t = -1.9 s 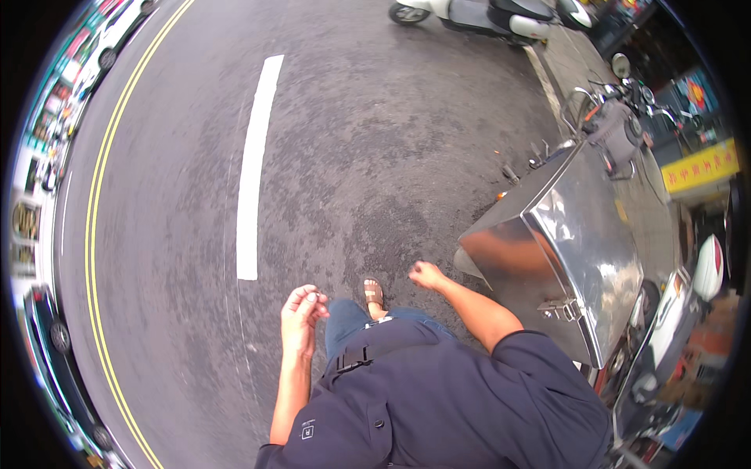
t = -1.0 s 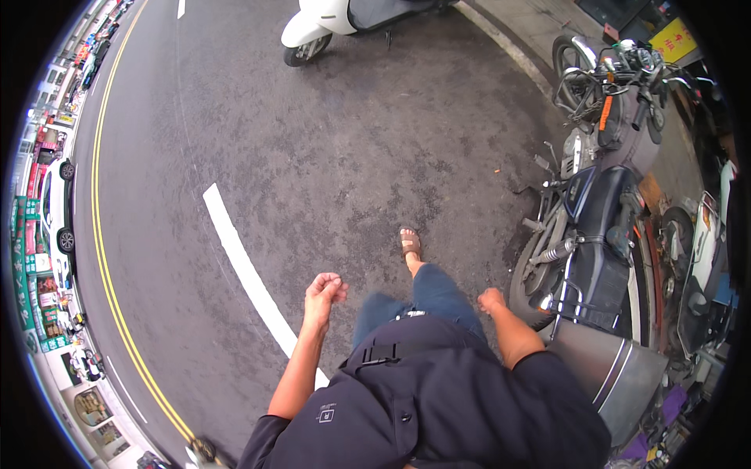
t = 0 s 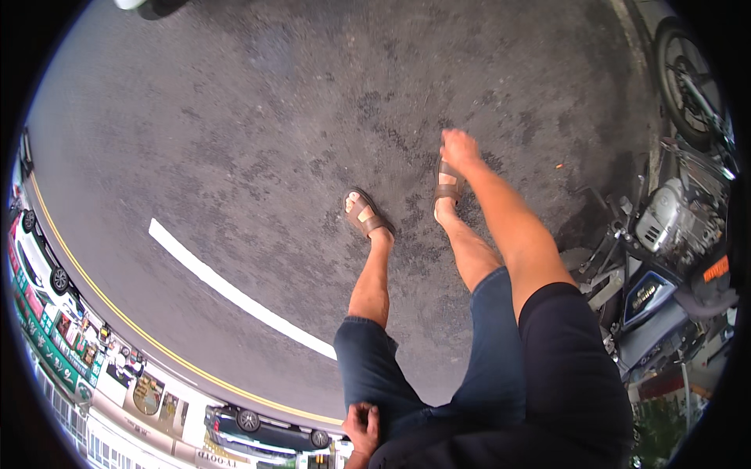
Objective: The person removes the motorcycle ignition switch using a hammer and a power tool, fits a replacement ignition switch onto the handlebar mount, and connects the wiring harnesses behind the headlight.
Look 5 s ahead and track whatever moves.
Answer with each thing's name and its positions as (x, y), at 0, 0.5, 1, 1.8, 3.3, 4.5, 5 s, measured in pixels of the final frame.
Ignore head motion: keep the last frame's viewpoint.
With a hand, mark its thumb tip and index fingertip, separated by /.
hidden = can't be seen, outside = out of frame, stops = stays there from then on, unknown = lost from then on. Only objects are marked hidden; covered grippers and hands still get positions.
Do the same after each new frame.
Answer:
left hand: (372, 409)/(367, 411) (367, 426)/(360, 421) (350, 359)/(350, 360) (649, 410)/(645, 406) unknown
right hand: (437, 149)/(442, 140) (426, 113)/(427, 111) (441, 255)/(438, 258) (638, 437)/(646, 421) unknown

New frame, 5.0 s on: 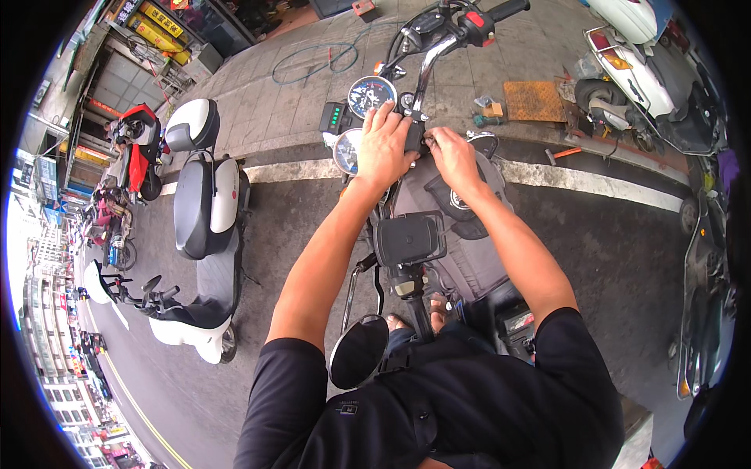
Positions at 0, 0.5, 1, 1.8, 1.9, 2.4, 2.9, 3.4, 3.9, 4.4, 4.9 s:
left hand: (414, 155)/(411, 119) (422, 147)/(425, 126) (424, 140)/(424, 136) (412, 154)/(422, 128) (412, 154)/(423, 129) (418, 152)/(422, 131) (390, 184)/(387, 166) (341, 300)/(341, 293) (345, 303)/(344, 296) (350, 206)/(345, 189) (416, 150)/(416, 116)
right hand: (431, 142)/(431, 136) (427, 137)/(437, 134) (431, 139)/(443, 137) (432, 141)/(432, 132) (432, 143)/(433, 135) (428, 133)/(435, 131) (431, 135)/(433, 130) (422, 124)/(427, 130) (437, 135)/(439, 129) (425, 133)/(431, 134) (421, 125)/(433, 126)

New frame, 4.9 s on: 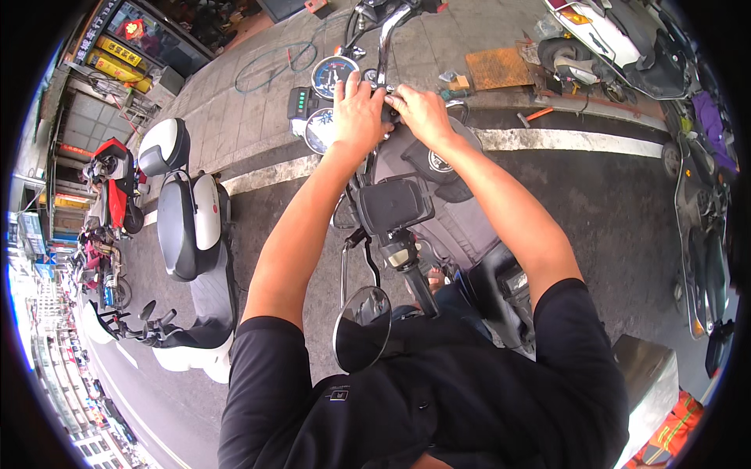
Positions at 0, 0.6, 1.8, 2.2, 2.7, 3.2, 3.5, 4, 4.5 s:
left hand: (387, 125)/(381, 92) (393, 124)/(383, 97) (391, 126)/(383, 94) (387, 124)/(383, 97) (385, 112)/(384, 101) (393, 113)/(394, 108) (391, 112)/(391, 105) (324, 216)/(324, 210) (338, 308)/(334, 304)
right hand: (388, 99)/(400, 99) (409, 110)/(410, 106) (400, 104)/(413, 99) (392, 106)/(395, 106) (391, 100)/(404, 101) (411, 102)/(409, 105) (399, 113)/(401, 109) (412, 101)/(410, 104) (406, 119)/(407, 111)

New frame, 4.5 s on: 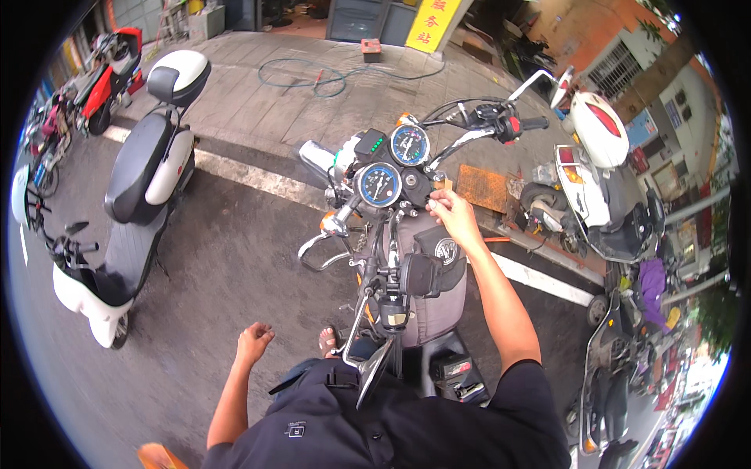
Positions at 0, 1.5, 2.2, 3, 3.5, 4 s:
left hand: (271, 334)/(267, 328) outside (330, 311)/(329, 295) (378, 224)/(384, 196) (410, 202)/(423, 173) (417, 187)/(426, 171)
right hand: (432, 204)/(434, 199) (456, 181)/(449, 183) (425, 182)/(423, 190) (429, 212)/(427, 195) (428, 211)/(429, 195) (421, 186)/(428, 195)

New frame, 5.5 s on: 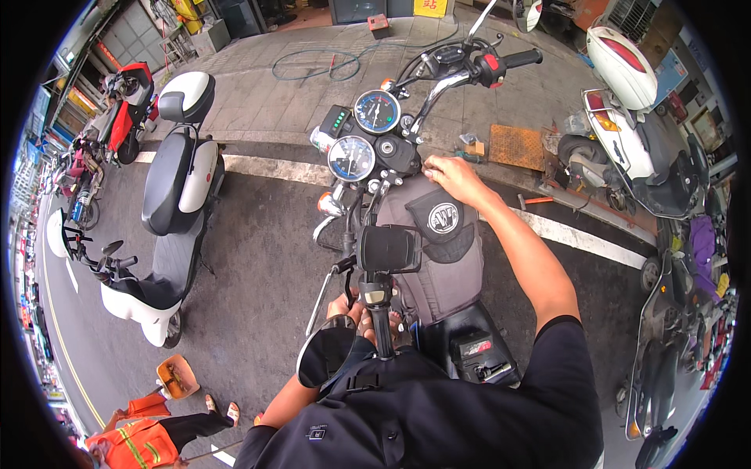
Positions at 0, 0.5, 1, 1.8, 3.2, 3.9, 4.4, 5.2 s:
black cable with green plug: hidden hidden hidden hidden hidden (348, 172) (348, 172) (320, 181)
left hand: (363, 301)/(368, 299) (364, 305)/(362, 302) (373, 306)/(372, 295) (389, 299)/(391, 301) (358, 290)/(361, 291) (248, 239)/(265, 244) (241, 166)/(252, 169) (334, 155)/(339, 164)
right hand: (429, 172)/(428, 169) (425, 170)/(428, 167) (429, 166)/(436, 164) (445, 165)/(450, 166) (450, 402)/(450, 402) (216, 257)/(215, 243) (328, 170)/(344, 169) (324, 156)/(328, 154)

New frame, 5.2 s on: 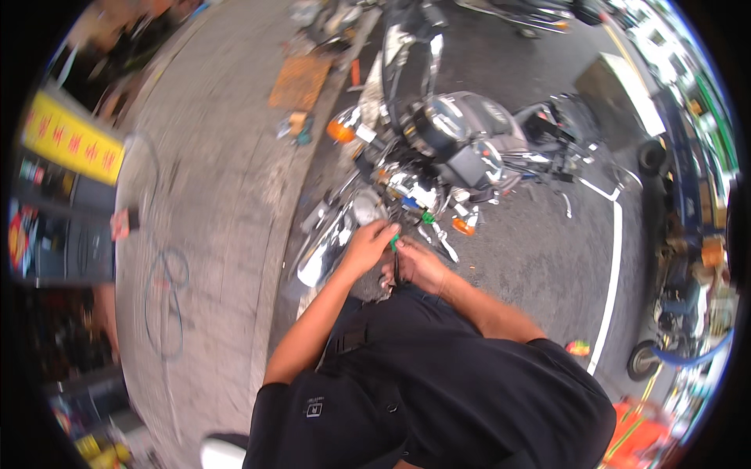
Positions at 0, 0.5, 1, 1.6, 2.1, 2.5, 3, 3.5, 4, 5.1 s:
black cable with green plug: (397, 260) (377, 264) (346, 234) (356, 256) (364, 273) (370, 285) (409, 251) (409, 263) (402, 248) hidden
green wiring harness connector: (394, 240) (389, 242) (371, 236) (372, 221) (372, 210) (381, 223) (403, 230) (401, 230) (398, 221) (399, 228)
left hand: (394, 229)/(394, 229) (387, 227)/(395, 233) (361, 221)/(368, 222) (417, 214)/(420, 220) (381, 188)/(388, 198) (376, 211)/(384, 216) (381, 209)/(388, 211) (398, 227)/(405, 216) (399, 230)/(401, 217) (390, 232)/(405, 216)
right hand: (399, 240)/(386, 241) (392, 237)/(380, 238) (374, 221)/(368, 231) (390, 198)/(375, 201) (371, 209)/(360, 213) (395, 255)/(387, 257) (419, 242)/(422, 238) (442, 229)/(438, 227) (434, 224)/(427, 217) (425, 222)/(420, 214)

